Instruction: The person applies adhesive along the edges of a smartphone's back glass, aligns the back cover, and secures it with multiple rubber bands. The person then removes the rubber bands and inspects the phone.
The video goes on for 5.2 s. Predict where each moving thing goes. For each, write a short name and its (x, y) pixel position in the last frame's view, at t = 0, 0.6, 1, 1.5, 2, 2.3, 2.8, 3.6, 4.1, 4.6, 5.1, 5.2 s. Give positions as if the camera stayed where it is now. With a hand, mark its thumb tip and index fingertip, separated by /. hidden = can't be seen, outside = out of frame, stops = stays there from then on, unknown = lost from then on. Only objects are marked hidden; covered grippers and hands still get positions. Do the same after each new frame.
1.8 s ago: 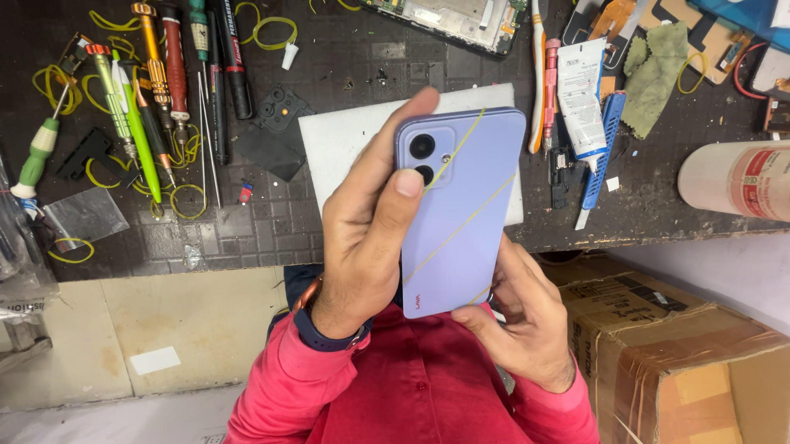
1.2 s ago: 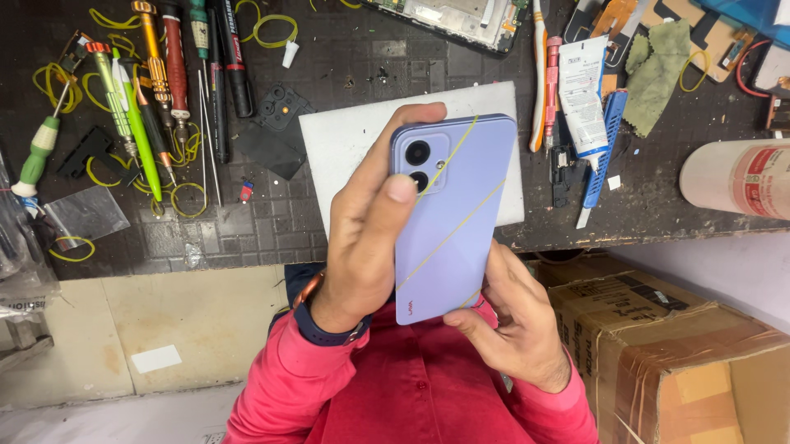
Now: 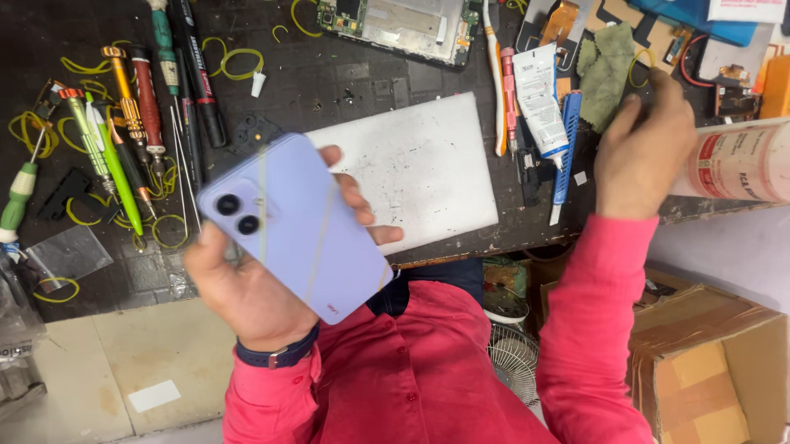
lavender smartphone: (296, 228) (392, 241) (423, 245) (416, 264) (346, 234) (337, 238) (425, 273) (388, 255) (402, 259) (435, 265) (419, 256) (407, 261)
yellow rubber band: (316, 241) (397, 253) (428, 252) (416, 272) (374, 259) (346, 250) (421, 282) (386, 271) (399, 278) (431, 272) (413, 257) (405, 262)
yellow rubber band: (641, 68) (650, 83) (483, 147) (411, 209) (470, 269) (532, 239) (436, 219) (408, 226) (411, 229) (440, 228) (414, 218) (416, 262)
left hand: (198, 221)/(332, 162) (320, 186)/(432, 177) (384, 197)/(447, 162) (396, 205)/(458, 192) (259, 163)/(358, 145) (244, 182)/(364, 141) (410, 218)/(461, 192) (313, 171)/(419, 158) (321, 180)/(430, 171) (375, 188)/(403, 206) (450, 236)/(427, 182) (427, 218)/(419, 177)
right hand: (638, 98)/(652, 77) (665, 96)/(668, 94) (505, 171)/(514, 173) (434, 222)/(434, 213) (489, 271)/(496, 264) (544, 258)/(544, 244) (460, 215)/(457, 219) (458, 288)/(479, 266) (448, 302)/(481, 287) (452, 306)/(481, 291) (420, 321)/(446, 295) (420, 331)/(441, 298)

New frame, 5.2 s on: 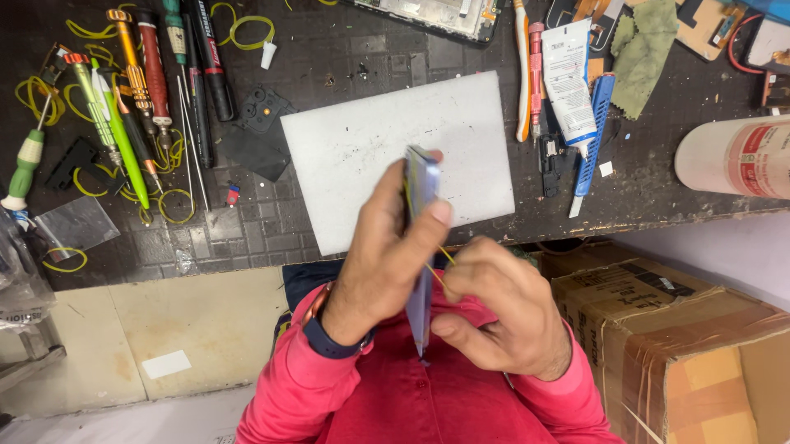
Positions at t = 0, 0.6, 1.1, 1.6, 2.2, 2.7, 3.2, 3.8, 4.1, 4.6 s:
lavender smartphone: (421, 249) (361, 237) (369, 238) (372, 239) (353, 237) (354, 225) (344, 221) (444, 229) stops
yellow rubber band: (419, 250) (360, 282) (368, 278) (373, 283) (374, 290) (392, 275) (364, 259) (418, 254) (445, 251) (444, 238)
yellow rubber band: (432, 253) (368, 277) (369, 271) (373, 278) (367, 284) (377, 279) (374, 289) (429, 193) (455, 183) (505, 131)
left hand: (445, 205)/(439, 161) (298, 149)/(436, 137) (293, 158)/(423, 135) (289, 167)/(442, 129) (266, 201)/(425, 136) (316, 237)/(410, 132) (256, 173)/(373, 116) (467, 233)/(449, 158) (461, 227)/(441, 155) (431, 198)/(442, 172)
right hand: (432, 323)/(455, 290) (417, 351)/(433, 340) (423, 330)/(427, 325) (441, 321)/(462, 328) (451, 318)/(468, 296) (415, 300)/(420, 287) (437, 325)/(438, 321) (461, 268)/(467, 260) (502, 207)/(511, 212) (559, 107)/(581, 71)

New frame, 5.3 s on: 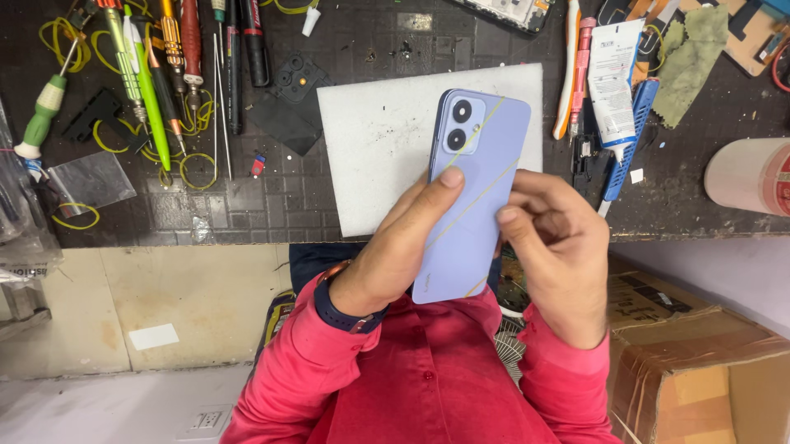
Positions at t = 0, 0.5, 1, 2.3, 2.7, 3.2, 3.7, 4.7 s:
lavender smartphone: (469, 197) (422, 178) (388, 180) (411, 169) (394, 167) (378, 164) (361, 165) (360, 167)
yellow rubber band: (467, 207) (428, 197) (409, 209) (430, 211) (410, 198) (421, 198) (415, 195) (462, 182)
left hand: (446, 173)/(492, 172) (412, 156)/(463, 126) (404, 148)/(384, 119) (409, 161)/(446, 129) (379, 146)/(433, 128) (360, 152)/(397, 112) (338, 162)/(368, 112) (324, 155)/(370, 110)
right hand: (501, 210)/(504, 179) (485, 224)/(491, 210) (448, 277)/(471, 249) (468, 254)/(458, 248) (496, 262)/(485, 277) (471, 264)/(464, 271) (487, 284)/(477, 280) (521, 279)/(504, 211)

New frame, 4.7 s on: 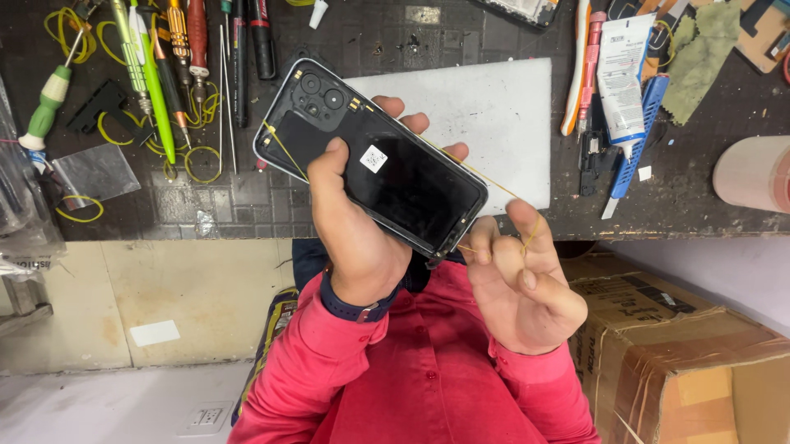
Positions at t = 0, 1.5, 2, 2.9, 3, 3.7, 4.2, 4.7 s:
lavender smartphone: (372, 159) (440, 221) (452, 122) (449, 111) (439, 134) (458, 161) stops
yellow rubber band: (475, 176) (642, 23) outside outside outside hidden hidden hidden
green cleaning cloth: (701, 59) (701, 59) (701, 59) (701, 59) (701, 59) (701, 59) (709, 49) (759, 101)
left hand: (337, 145)/(384, 102) (450, 170)/(466, 137) (444, 128)/(437, 68) (422, 136)/(423, 49) (422, 131)/(429, 33) (482, 140)/(492, 124) (464, 141)/(488, 121) (483, 132)/(489, 110)
right hand: (530, 276)/(516, 208) (600, 41)/(569, 16) (477, 22)/(485, 4) (383, 217)/(404, 173) (475, 227)/(499, 204) (681, 145)/(715, 126) (718, 79)/(732, 80) (775, 142)/(770, 155)

